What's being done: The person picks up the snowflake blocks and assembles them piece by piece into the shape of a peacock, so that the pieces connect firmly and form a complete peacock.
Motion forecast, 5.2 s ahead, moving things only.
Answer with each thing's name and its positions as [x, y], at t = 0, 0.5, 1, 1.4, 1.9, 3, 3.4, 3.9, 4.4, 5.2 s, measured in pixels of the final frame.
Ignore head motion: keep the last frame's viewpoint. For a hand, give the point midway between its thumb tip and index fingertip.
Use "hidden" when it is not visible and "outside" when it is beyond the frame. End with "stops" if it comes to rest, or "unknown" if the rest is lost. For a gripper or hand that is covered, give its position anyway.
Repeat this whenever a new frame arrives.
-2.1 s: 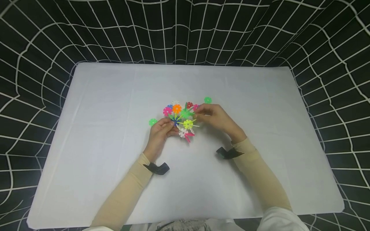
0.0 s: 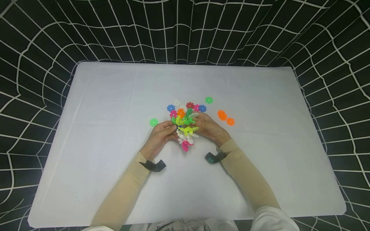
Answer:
orange snowflake disc: [223, 116] [223, 116] [223, 116] [223, 116] [223, 116] [221, 111] [200, 112] [195, 112] [195, 114] [191, 114]
right hand: [195, 121] [198, 122] [196, 118] [194, 119] [197, 119] [228, 111] [204, 111] [198, 111] [198, 114] [189, 117]

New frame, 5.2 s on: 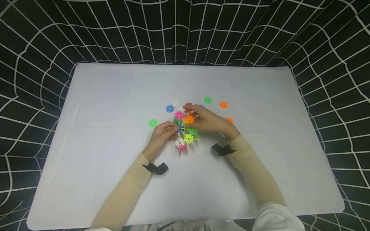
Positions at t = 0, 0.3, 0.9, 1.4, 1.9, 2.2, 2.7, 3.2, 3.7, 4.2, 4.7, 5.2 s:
orange snowflake disc: [190, 114] [190, 113] [190, 113] [192, 115] [192, 114] [191, 114] [192, 116] [191, 115] [192, 116] [193, 120] stops
right hand: [188, 117] [188, 116] [189, 116] [189, 117] [191, 117] [190, 117] [190, 118] [190, 118] [191, 119] [193, 119] [199, 122] [198, 123]

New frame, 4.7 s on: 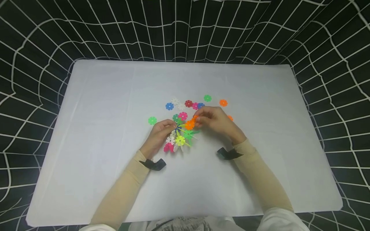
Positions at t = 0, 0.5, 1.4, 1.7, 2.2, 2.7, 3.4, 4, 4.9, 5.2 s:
orange snowflake disc: [195, 119] [193, 120] [195, 123] [194, 123] [190, 112] [191, 113] [189, 111] [182, 105] [188, 111] [188, 112]
orange snowflake disc: [230, 118] [230, 118] [230, 118] [230, 118] [230, 118] [230, 118] [230, 118] [230, 119] [195, 113] [195, 113]
right hand: [198, 120] [198, 121] [198, 124] [195, 125] [194, 121] [194, 125] [200, 116] [236, 120] [200, 114] [200, 114]

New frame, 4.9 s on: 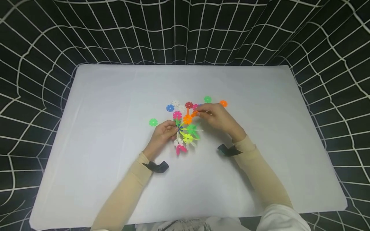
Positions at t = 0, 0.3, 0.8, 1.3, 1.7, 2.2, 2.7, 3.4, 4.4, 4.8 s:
orange snowflake disc: [188, 112] [188, 113] [189, 114] [190, 115] [182, 107] [181, 107] [181, 107] [181, 106] [182, 109] [183, 109]
orange snowflake disc: [195, 114] [195, 114] [194, 116] [194, 118] [188, 108] [187, 108] [187, 108] [187, 108] [188, 111] [189, 111]
light green snowflake disc: [208, 99] [208, 99] [208, 99] [208, 99] [208, 99] [207, 99] [202, 102] [191, 112] [192, 118] [192, 120]
right hand: [200, 114] [200, 115] [199, 116] [197, 118] [211, 100] [214, 97] [207, 103] [195, 111] [194, 115] [194, 119]

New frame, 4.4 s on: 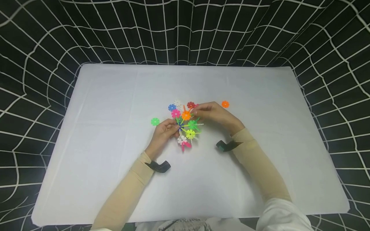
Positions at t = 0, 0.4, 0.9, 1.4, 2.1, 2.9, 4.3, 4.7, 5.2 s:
orange snowflake disc: [184, 108] [185, 109] [187, 111] [190, 112] [191, 112] [194, 116] [195, 118] hidden hidden
orange snowflake disc: [190, 110] [191, 111] [193, 113] [196, 115] [197, 116] [198, 121] stops
orange snowflake disc: [225, 104] [225, 104] [225, 104] [225, 104] [225, 104] [189, 104] [189, 111] [188, 114] [190, 116]
right hand: [196, 115] [196, 118] [197, 122] [203, 115] [229, 104] [193, 104] [193, 111] [192, 115] [195, 115]

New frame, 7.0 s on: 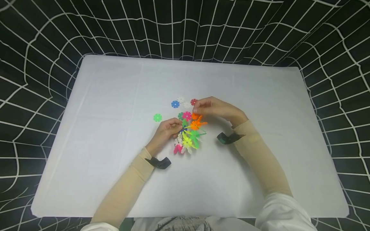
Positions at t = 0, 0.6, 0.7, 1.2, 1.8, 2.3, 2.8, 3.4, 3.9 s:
multicolored snowflake block peacock assembly: [189, 133] [188, 133] [189, 133] [188, 134] [188, 135] [186, 138] [186, 140] stops
orange snowflake disc: [204, 124] [202, 121] [203, 122] [204, 125] [205, 127] [204, 132] [203, 134] stops
right hand: [198, 113] [197, 111] [199, 112] [200, 114] [199, 115] [199, 119] [198, 120] stops

